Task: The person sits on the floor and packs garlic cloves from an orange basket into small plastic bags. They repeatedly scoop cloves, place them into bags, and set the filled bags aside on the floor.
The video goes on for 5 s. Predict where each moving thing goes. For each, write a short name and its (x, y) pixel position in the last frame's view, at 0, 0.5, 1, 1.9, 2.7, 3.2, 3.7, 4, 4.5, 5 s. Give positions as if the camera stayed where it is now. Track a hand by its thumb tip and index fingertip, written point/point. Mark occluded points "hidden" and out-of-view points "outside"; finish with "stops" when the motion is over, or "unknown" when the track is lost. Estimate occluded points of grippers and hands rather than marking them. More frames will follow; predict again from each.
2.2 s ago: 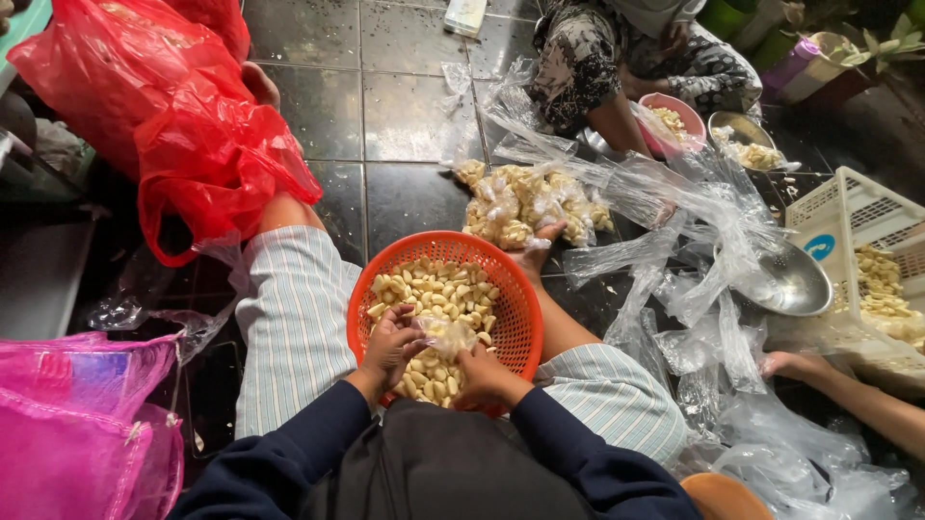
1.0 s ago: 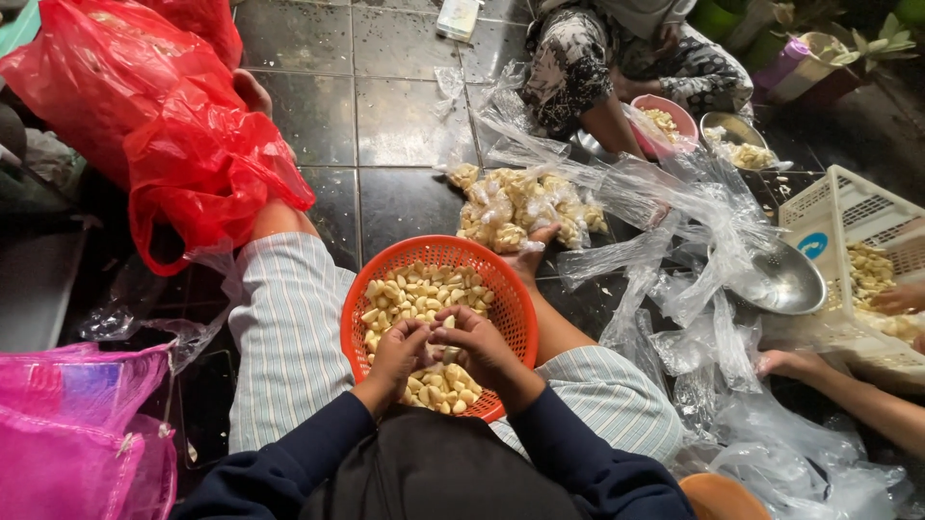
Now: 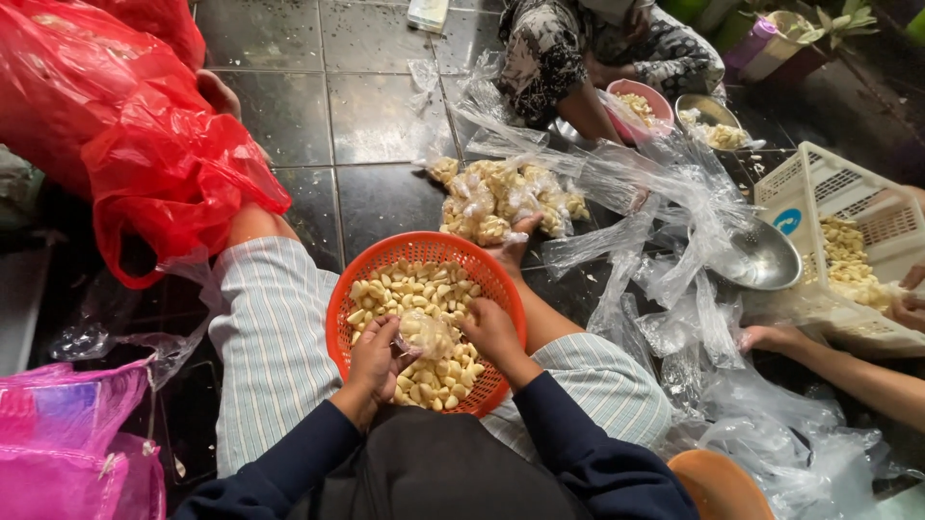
small clear plastic bag: (423, 334) (417, 324) (419, 330) (422, 334) (426, 333) (426, 335) (430, 340) (436, 384) (438, 326) (435, 348)
left hand: (395, 319)/(395, 319) (383, 302)/(384, 304) (394, 309)/(395, 311) (414, 319)/(416, 314) (444, 366)/(413, 289) (432, 353)/(426, 365) (407, 316)/(407, 312) (446, 348)/(448, 344) (421, 339)/(425, 338) (436, 348)/(433, 342)
right hand: (456, 324)/(464, 315) (441, 399)/(442, 375) (449, 374)/(444, 369) (422, 337)/(421, 311) (416, 343)/(412, 323) (447, 340)/(451, 316) (451, 356)/(445, 368) (449, 354)/(438, 344) (423, 357)/(429, 347) (444, 343)/(445, 335)

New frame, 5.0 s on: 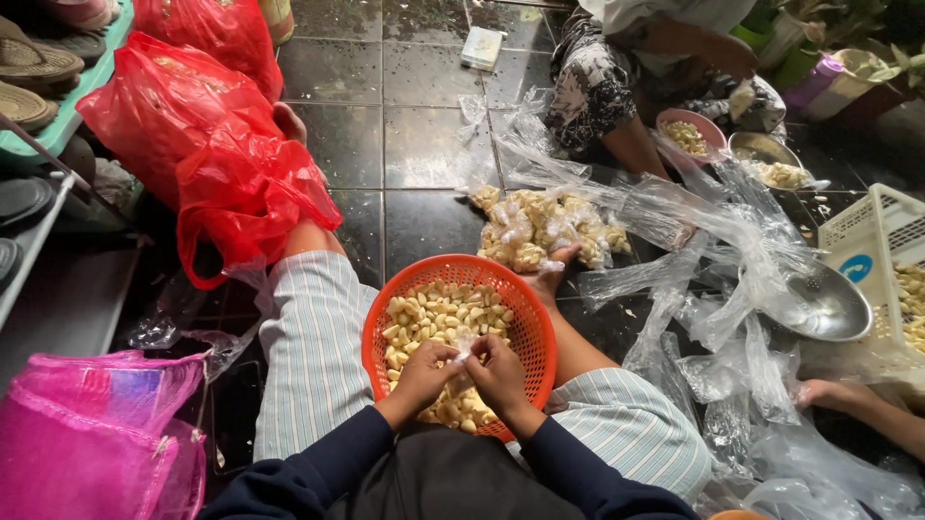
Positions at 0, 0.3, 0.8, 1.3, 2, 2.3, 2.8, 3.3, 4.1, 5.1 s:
small clear plastic bag: (461, 364) (453, 382) (443, 356) (444, 401) hidden hidden hidden hidden hidden hidden
small clear plastic bag: hidden hidden hidden hidden hidden hidden (467, 304) (452, 305) (458, 310) (453, 349)
left hand: (462, 364)/(460, 359) (457, 367)/(457, 366) (447, 357)/(438, 326) (453, 357)/(463, 372) (444, 368)/(442, 341) (444, 371)/(446, 350) (465, 374)/(460, 340) (457, 374)/(452, 344) (466, 380)/(462, 360) (452, 370)/(446, 358)
right hand: (469, 359)/(471, 352) (463, 361)/(461, 356) (451, 367)/(456, 371) (459, 360)/(462, 365) (611, 317)/(627, 311) (595, 351)/(611, 358) (459, 358)/(456, 358) (457, 360)/(463, 319) (476, 365)/(472, 359) (469, 357)/(467, 354)

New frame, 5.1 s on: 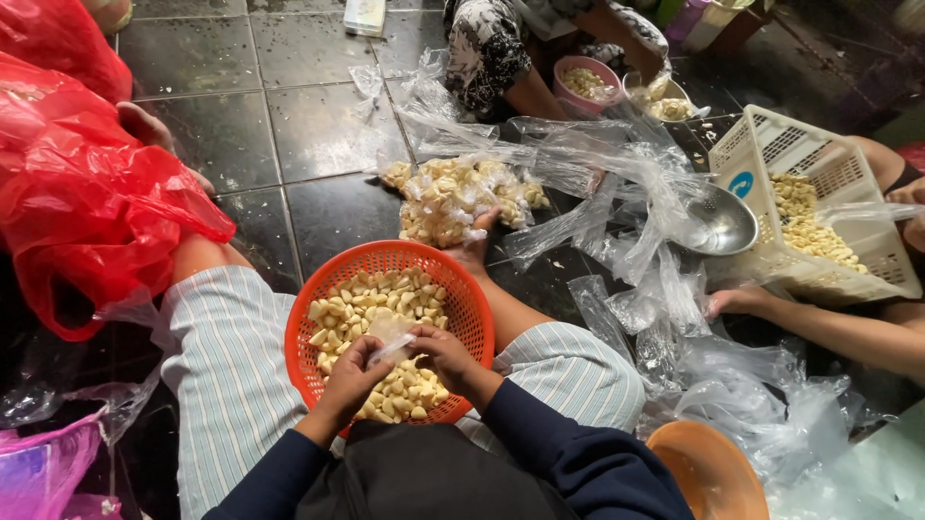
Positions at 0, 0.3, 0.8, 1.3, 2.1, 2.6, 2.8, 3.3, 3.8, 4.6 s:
small clear plastic bag: (390, 338) (390, 339) (393, 338) (379, 319) (381, 351) (358, 324) (395, 340) (393, 348) (384, 351) (404, 339)
handful of garlic cloves: hidden hidden hidden hidden hidden hidden (419, 312) (392, 332) (383, 339) hidden
left hand: (393, 359)/(385, 348) (378, 347)/(378, 341) (380, 346)/(386, 358) (366, 341)/(375, 343) (362, 341)/(359, 342) (331, 325)/(332, 328) (374, 331)/(377, 331) (383, 334)/(382, 338) (375, 333)/(373, 335) (399, 342)/(390, 344)
right hand: (408, 342)/(406, 340) (399, 354)/(403, 348) (404, 352)/(403, 350) (382, 352)/(373, 351) (394, 358)/(419, 335) (417, 313)/(420, 312) (421, 298)/(420, 292) (394, 336)/(389, 321) (389, 340)/(383, 318) (390, 358)/(394, 336)

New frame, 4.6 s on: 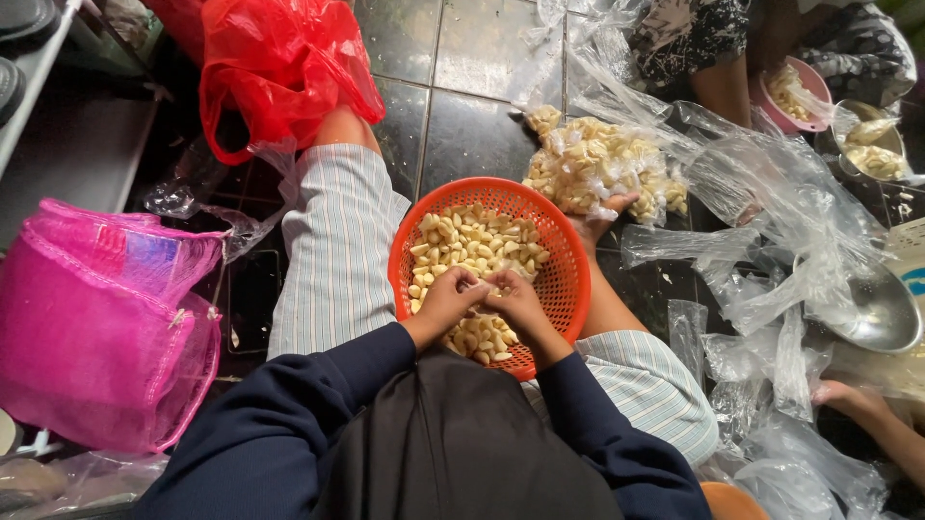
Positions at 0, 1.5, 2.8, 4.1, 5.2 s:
small clear plastic bag: (491, 286) (491, 317) (449, 199) (478, 245) (478, 277)
left hand: (486, 286)/(475, 284) (470, 289)/(465, 261) (427, 212)/(433, 196) (461, 225)/(462, 219) (478, 271)/(474, 261)
right hand: (472, 297)/(482, 278) (485, 290)/(489, 283) (444, 347)/(466, 296) (493, 228)/(474, 204) (495, 277)/(502, 255)

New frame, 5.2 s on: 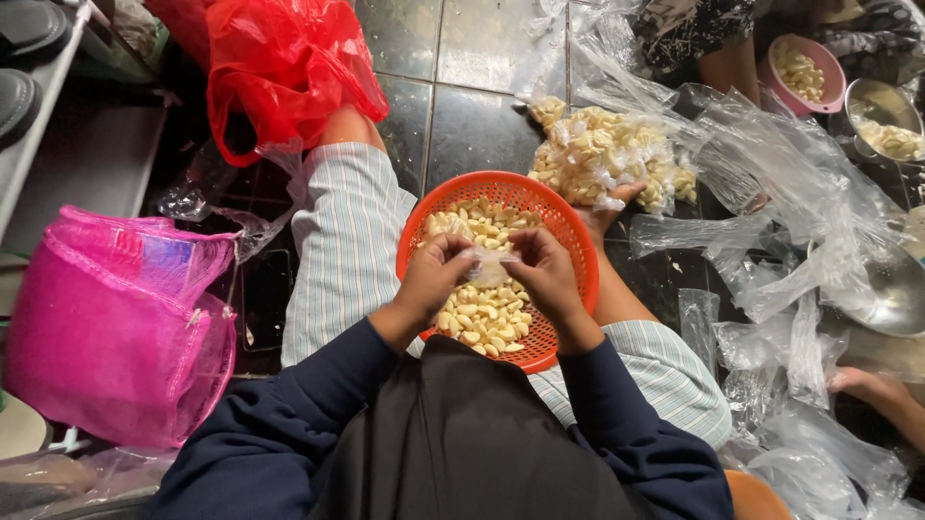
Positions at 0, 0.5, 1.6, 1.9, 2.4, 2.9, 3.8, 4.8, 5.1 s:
left hand: (482, 257)/(477, 248) (469, 273)/(471, 273) (478, 261)/(472, 257) (477, 251)/(472, 254) (483, 264)/(479, 265) (470, 261)/(465, 260) (469, 270)/(464, 264) (483, 273)/(480, 261) (482, 271)/(479, 260)
right hand: (499, 263)/(506, 241) (490, 286)/(487, 275) (463, 333)/(466, 313) (473, 333)/(473, 314) (500, 283)/(497, 265) (482, 272)/(470, 253) (493, 264)/(498, 253) (510, 280)/(513, 263) (482, 275)/(483, 255)

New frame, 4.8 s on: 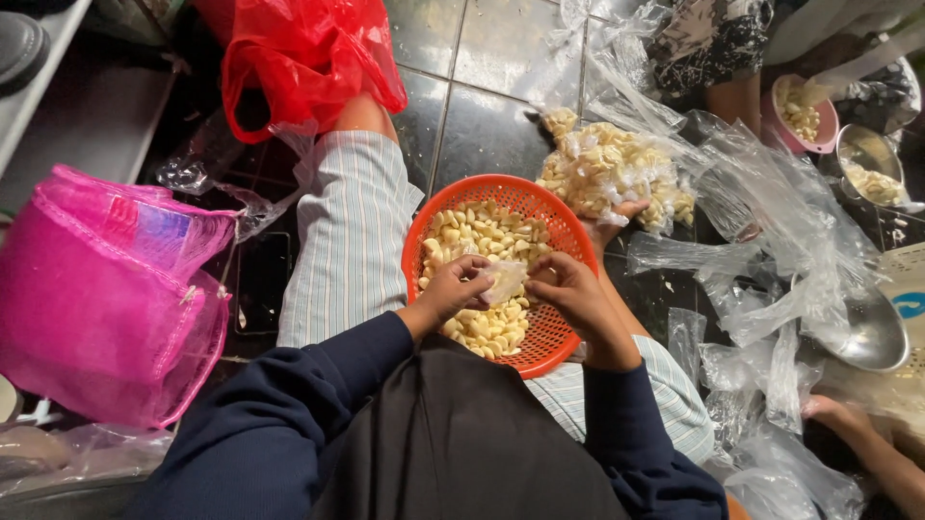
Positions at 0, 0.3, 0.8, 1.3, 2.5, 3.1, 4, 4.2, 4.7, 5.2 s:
small clear plastic bag: (502, 280) (494, 278) (491, 283) (505, 285) (496, 317) (513, 375) (508, 290) (505, 291) (475, 322) (486, 298)
left hand: (494, 279)/(491, 267) (494, 277)/(490, 265) (485, 270)/(483, 262) (508, 273)/(506, 259) (471, 313)/(473, 300) (510, 343)/(511, 343) (482, 294)/(487, 296) (484, 297)/(487, 296) (491, 305)/(488, 308) (499, 300)/(493, 268)
right hand: (522, 288)/(526, 272) (495, 281)/(498, 261) (505, 281)/(507, 264) (493, 300)/(505, 256) (525, 333)/(523, 326) (507, 339)/(504, 333) (482, 315)/(495, 308) (492, 309)/(499, 307) (500, 308)/(498, 300) (491, 309)/(495, 313)

